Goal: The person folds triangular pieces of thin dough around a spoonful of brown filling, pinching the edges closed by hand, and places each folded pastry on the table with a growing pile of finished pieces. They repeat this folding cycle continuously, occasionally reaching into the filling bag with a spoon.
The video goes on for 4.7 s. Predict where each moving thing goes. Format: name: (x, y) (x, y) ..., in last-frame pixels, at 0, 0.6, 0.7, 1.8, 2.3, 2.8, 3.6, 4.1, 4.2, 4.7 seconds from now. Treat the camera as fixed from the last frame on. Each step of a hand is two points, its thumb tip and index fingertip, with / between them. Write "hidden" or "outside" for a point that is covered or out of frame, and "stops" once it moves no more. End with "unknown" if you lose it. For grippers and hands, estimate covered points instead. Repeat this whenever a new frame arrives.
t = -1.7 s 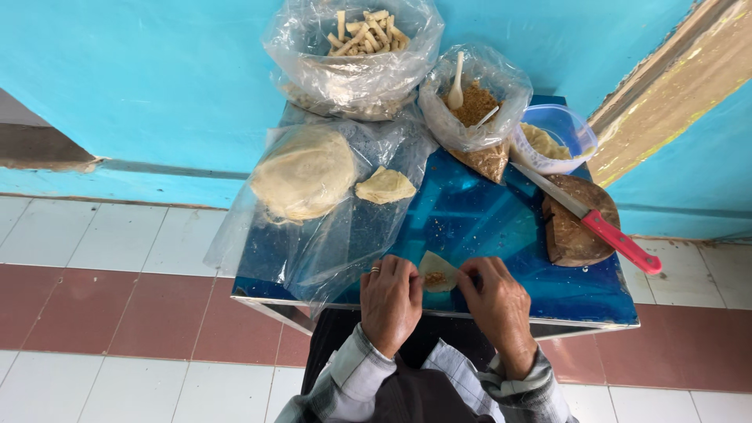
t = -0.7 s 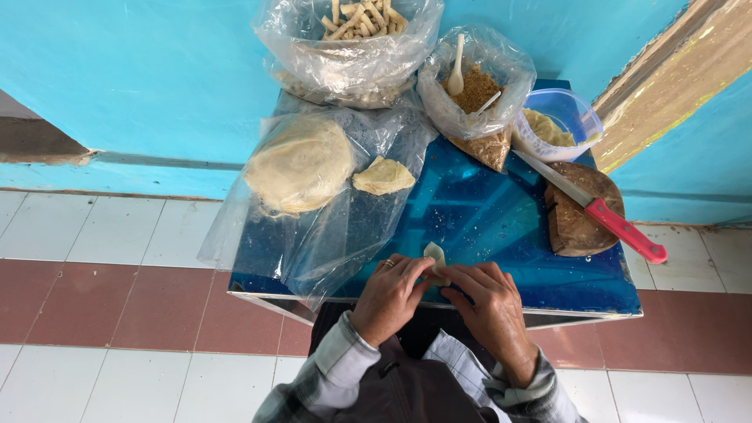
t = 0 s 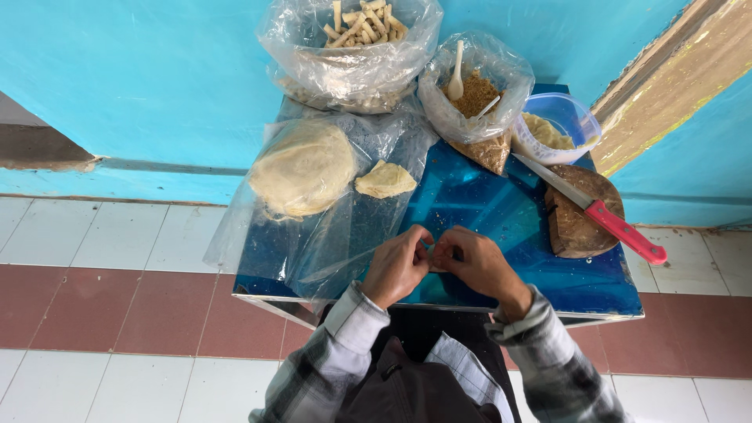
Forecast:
triangular dough wrapper: hidden hidden hidden hidden hidden hidden hidden (398, 179) (396, 178) (427, 149)
left hand: (428, 260)/(427, 241) (432, 268)/(429, 260) (434, 264)/(430, 261) (434, 262)/(436, 256) (435, 259)/(434, 254) (436, 246)/(436, 245) (389, 224)/(374, 198) (400, 222)/(398, 194) (401, 228)/(400, 196) (400, 231)/(400, 204)
right hand: (435, 261)/(438, 253) (438, 260)/(440, 253) (440, 259)/(449, 248) (445, 262)/(450, 253) (447, 262)/(448, 251) (452, 263)/(446, 243) (401, 198)/(401, 183) (400, 180)/(399, 176) (399, 179)/(401, 177) (441, 137)/(439, 139)

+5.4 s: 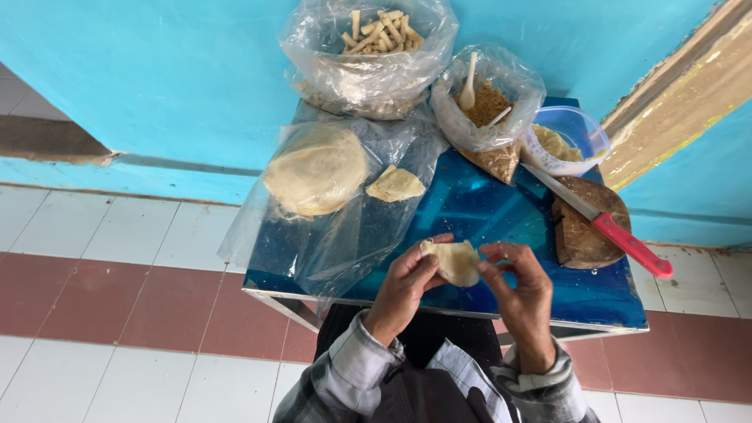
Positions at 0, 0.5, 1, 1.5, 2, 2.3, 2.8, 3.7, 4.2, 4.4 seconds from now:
triangular dough wrapper: (452, 262) (461, 267) (465, 282) (468, 284) (438, 274) (415, 256) (450, 265) (457, 238) stops
torn dough wrapper piece: hidden hidden hidden hidden (487, 267) (469, 250) (454, 287) (454, 287) (463, 289) (458, 294)
left hand: (434, 256)/(449, 242) (440, 289)/(436, 236) (436, 286)/(429, 229) (440, 288)/(423, 237) (408, 264)/(394, 232) (395, 249)/(380, 220) (428, 259)/(411, 228) (431, 271)/(438, 257) (450, 288)/(449, 283) (450, 292)/(446, 280)
right hand: (475, 267)/(483, 254) (452, 296)/(463, 277) (467, 279)/(463, 277) (456, 280)/(450, 277) (498, 260)/(487, 256) (473, 248)/(482, 245) (467, 271)/(453, 262) (479, 248)/(476, 234) (465, 299)/(465, 279) (474, 302)/(473, 291)

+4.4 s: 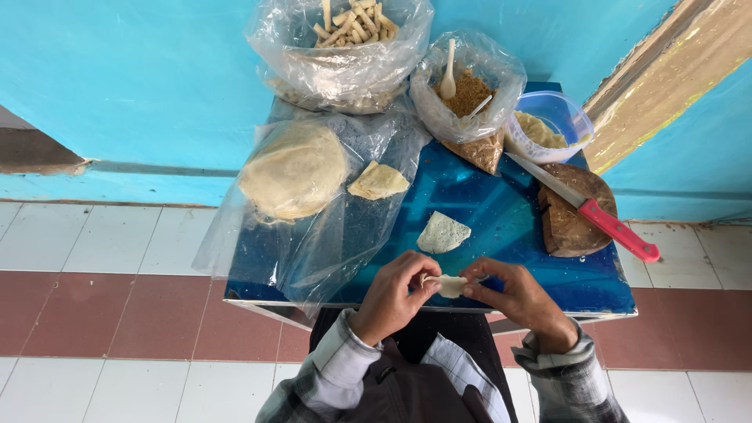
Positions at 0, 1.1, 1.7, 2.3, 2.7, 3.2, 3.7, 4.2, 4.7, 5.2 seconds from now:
torn dough wrapper piece: (448, 286) (450, 248) (444, 249) (473, 191) (463, 198) stops
small white plastic spoon: (481, 106) (481, 106) (481, 106) (481, 106) (481, 106) (481, 106) (481, 106) (481, 106) (481, 106) (477, 145)
left hand: (439, 284)/(435, 273) (434, 253)/(429, 244) (422, 259)/(418, 252) (443, 240)/(438, 225) (436, 290)/(440, 267) (434, 290)/(440, 277) (435, 285)/(440, 268) (437, 284)/(441, 271) (441, 298)/(445, 283) (441, 330)/(445, 315)
right hand: (464, 293)/(463, 281) (462, 241)/(467, 229) (460, 261)/(468, 238) (480, 186)/(482, 180) (527, 152)/(538, 135) (541, 163)/(554, 150) (465, 249)/(438, 232) (476, 244)/(447, 233) (468, 280)/(453, 254) (492, 140)/(496, 144)

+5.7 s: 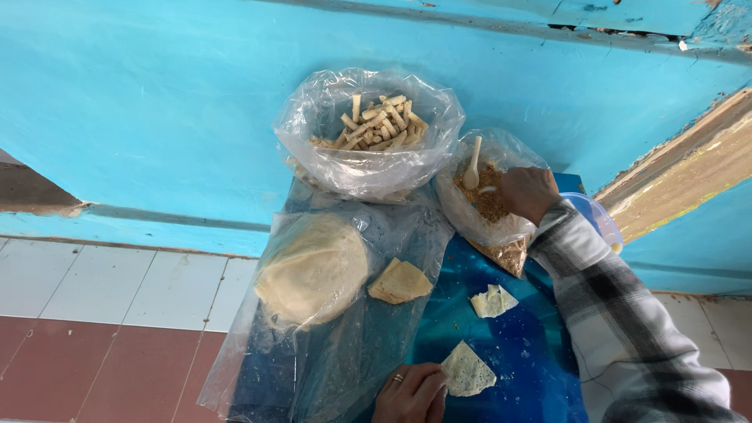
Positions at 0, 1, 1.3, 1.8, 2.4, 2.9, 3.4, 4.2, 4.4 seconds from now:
triangular dough wrapper: (466, 370) (466, 370) (466, 370) (466, 370) (466, 370) (466, 370) (458, 354) (455, 351) (454, 345)
small white plastic spoon: (488, 189) (481, 276) (456, 334) (453, 329) (460, 333) (473, 174) (454, 180) stops
left hand: (439, 391)/(441, 381) (431, 371)/(424, 340) (441, 355)/(435, 315) (438, 330)/(434, 303) (436, 331)/(438, 318) (421, 342)/(412, 337) (432, 359)/(425, 359) (439, 374)/(444, 362) (435, 359)/(439, 350)
right hand: (506, 193)/(506, 193) (503, 278)/(495, 279) (469, 334)/(468, 329) (479, 334)/(465, 317) (490, 338)/(476, 322) (487, 182)/(488, 163) (475, 364)/(485, 353) (457, 385)/(456, 357) (453, 368)/(451, 352)

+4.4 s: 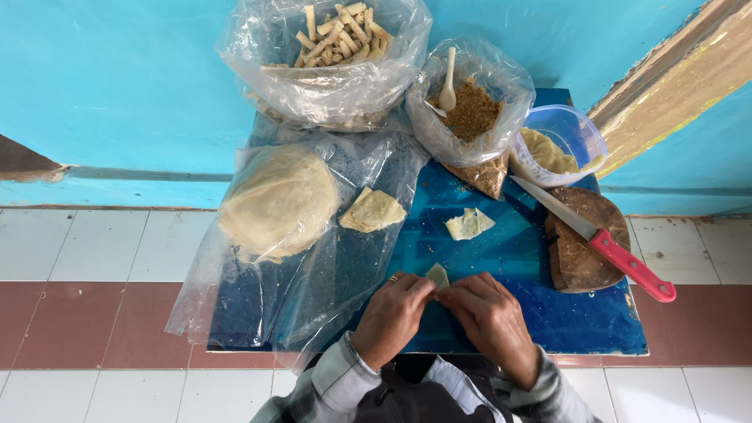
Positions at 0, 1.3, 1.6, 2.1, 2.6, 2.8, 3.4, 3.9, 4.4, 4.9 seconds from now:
triangular dough wrapper: (436, 282) (435, 285) (432, 283) (432, 277) (434, 244) (375, 121) hidden hidden hidden hidden
left hand: (428, 299)/(432, 290) (426, 291)/(421, 289) (429, 297)/(429, 291) (431, 284)/(432, 277) (415, 261)/(421, 253) (413, 258)/(420, 250) (368, 232)/(370, 217) (369, 221)/(373, 208) (381, 213)/(379, 197) (377, 186)/(377, 187)
right hand: (446, 306)/(444, 292) (440, 303)/(444, 295) (443, 294)/(444, 285) (453, 294)/(444, 273) (454, 235)/(446, 222) (415, 127)/(407, 107) (426, 214)/(420, 206) (396, 168)/(395, 160) (388, 74)/(373, 61) (409, 196)/(403, 182)

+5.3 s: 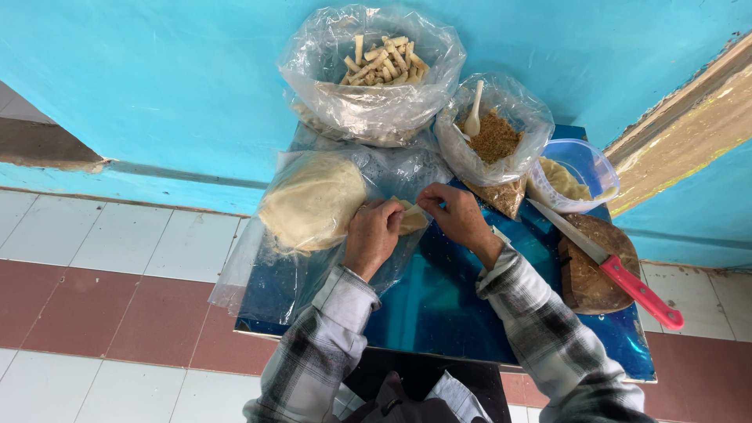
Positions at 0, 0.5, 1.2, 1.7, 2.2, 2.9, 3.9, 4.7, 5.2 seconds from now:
triangular dough wrapper: hidden hidden hidden (397, 217) (407, 217) (448, 309) (465, 320) stops
left hand: (403, 212)/(400, 210) (400, 229)/(402, 217) (394, 219)/(393, 218) (395, 254)/(402, 228) (392, 257)/(397, 231) (430, 300)/(437, 282) (451, 351)/(453, 335) (446, 347)/(449, 330) (448, 355)/(455, 339)
right hand: (420, 203)/(420, 198) (425, 206)/(421, 198) (410, 231)/(408, 220) (412, 223)/(413, 218) (422, 204)/(424, 202) (465, 326)/(456, 311) (543, 302)/(516, 278) (501, 328)/(469, 313) (544, 289)/(530, 274)

